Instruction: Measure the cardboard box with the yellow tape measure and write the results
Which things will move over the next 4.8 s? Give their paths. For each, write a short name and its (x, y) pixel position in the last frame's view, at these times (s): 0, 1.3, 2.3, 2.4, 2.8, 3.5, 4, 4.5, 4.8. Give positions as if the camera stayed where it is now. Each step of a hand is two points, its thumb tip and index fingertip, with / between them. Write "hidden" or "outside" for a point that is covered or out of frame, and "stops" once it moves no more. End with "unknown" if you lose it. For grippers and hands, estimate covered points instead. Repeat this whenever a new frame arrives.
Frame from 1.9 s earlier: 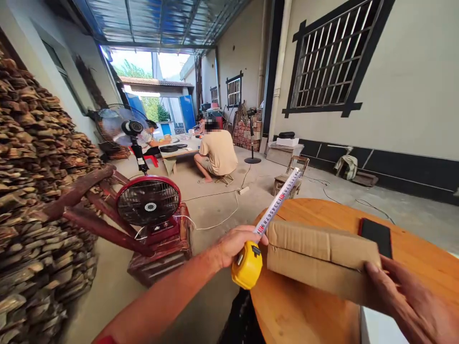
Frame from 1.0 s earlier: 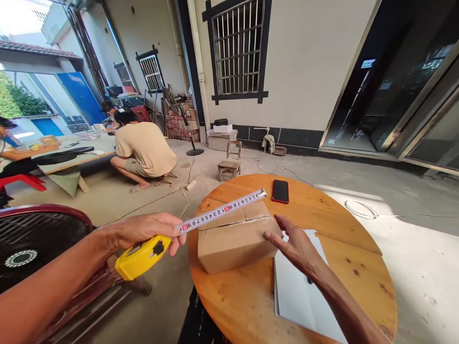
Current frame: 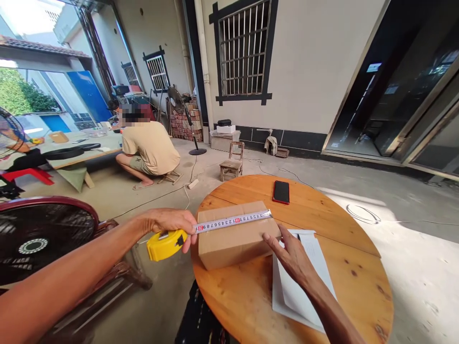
yellow tape measure: (166, 245) (172, 321) (170, 322) (168, 321) (154, 317) (159, 324) (212, 328) (296, 337) (288, 316)
brown cardboard box: (237, 235) (235, 233) (235, 233) (234, 232) (241, 209) (245, 214) (237, 209) stops
black pen: (299, 239) (299, 239) (299, 239) (299, 239) (299, 239) (299, 239) (299, 239) (314, 257) (331, 259)
left hand: (197, 234)/(194, 245) (194, 281)/(199, 294) (192, 278)/(198, 291) (190, 277)/(197, 289) (178, 276)/(184, 287) (177, 285)/(188, 292) (230, 291)/(231, 302) (298, 277)/(306, 290) (294, 274)/(294, 280)
right hand: (268, 232)/(268, 225) (257, 252)/(261, 212) (256, 250)/(260, 213) (256, 250)/(260, 213) (259, 232)/(257, 202) (249, 227)/(243, 214) (336, 244)/(326, 240) (321, 271)/(317, 265) (341, 279)/(326, 265)

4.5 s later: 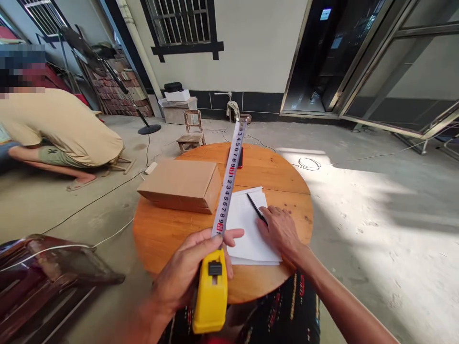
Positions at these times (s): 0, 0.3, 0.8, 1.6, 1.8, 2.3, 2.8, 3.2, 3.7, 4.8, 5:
yellow tape measure: (212, 290) (225, 267) (221, 265) (233, 246) (239, 244) (233, 242) stops
black pen: (257, 209) (269, 207) (314, 216) (280, 200) (274, 197) (277, 203) (276, 204) stops
left hand: (222, 235)/(232, 243) (231, 231)/(235, 234) (228, 230)/(232, 237) (236, 217)/(241, 224) (241, 216)/(246, 221) (238, 217)/(243, 223) (240, 217)/(246, 222) stops
right hand: (262, 218)/(261, 214) (277, 221)/(267, 213) (314, 220)/(308, 212) (271, 197)/(269, 198) (265, 194)/(263, 196) (264, 201)/(262, 206) (263, 204)/(260, 208) stops

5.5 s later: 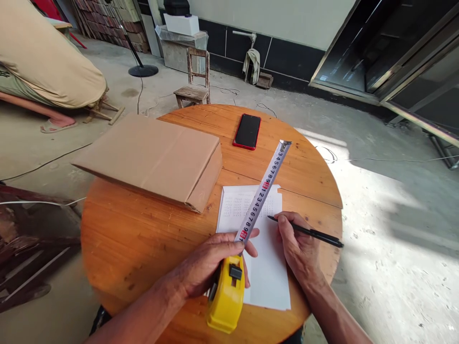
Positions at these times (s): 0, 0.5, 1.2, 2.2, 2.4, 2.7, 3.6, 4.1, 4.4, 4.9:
yellow tape measure: (227, 293) (227, 295) (215, 313) (226, 294) (226, 294) (227, 292) (228, 290) stops
black pen: (306, 230) (306, 228) (307, 237) (302, 236) (303, 233) (301, 232) (298, 234) stops
left hand: (246, 242)/(255, 256) (246, 243)/(255, 257) (237, 261)/(244, 270) (243, 244)/(254, 255) (243, 246)/(253, 256) (246, 244)/(253, 255) (243, 240)/(253, 254) stops
right hand: (282, 218)/(276, 220) (283, 215)/(278, 221) (287, 226)/(278, 228) (278, 225)/(273, 225) (278, 222)/(274, 226) (277, 221)/(273, 224) (275, 222)/(270, 226) stops

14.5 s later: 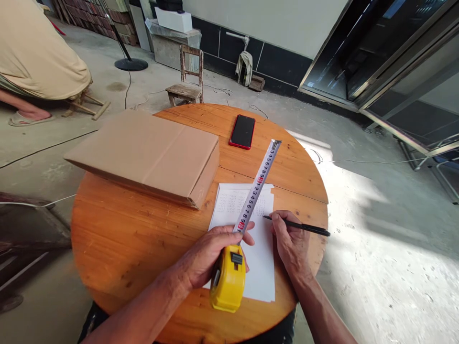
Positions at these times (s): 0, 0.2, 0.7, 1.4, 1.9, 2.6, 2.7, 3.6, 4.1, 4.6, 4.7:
yellow tape measure: (228, 278) (228, 278) (229, 278) (198, 312) (181, 339) outside outside outside (182, 343) (183, 337) (181, 335)
black pen: (296, 225) (296, 225) (308, 229) (297, 228) (323, 245) (257, 320) (253, 315) (271, 309) (281, 273) (262, 222) (262, 222)
left hand: (243, 233)/(252, 245) (243, 233)/(252, 245) (243, 234)/(252, 245) (221, 248)/(232, 254) (199, 277)/(206, 284) (182, 292)/(192, 293) (184, 289)/(193, 292) (210, 286)/(218, 293) (205, 277)/(213, 286) (203, 273)/(212, 284) (203, 273)/(213, 281)
right hand: (276, 214)/(272, 220) (276, 215)/(272, 220) (289, 211)/(284, 206) (288, 214)/(282, 204) (312, 232)/(300, 217) (252, 298)/(249, 275) (249, 295)/(245, 272) (267, 290)/(258, 265) (283, 258)/(266, 235) (285, 259)/(268, 235) (275, 289)/(262, 267)

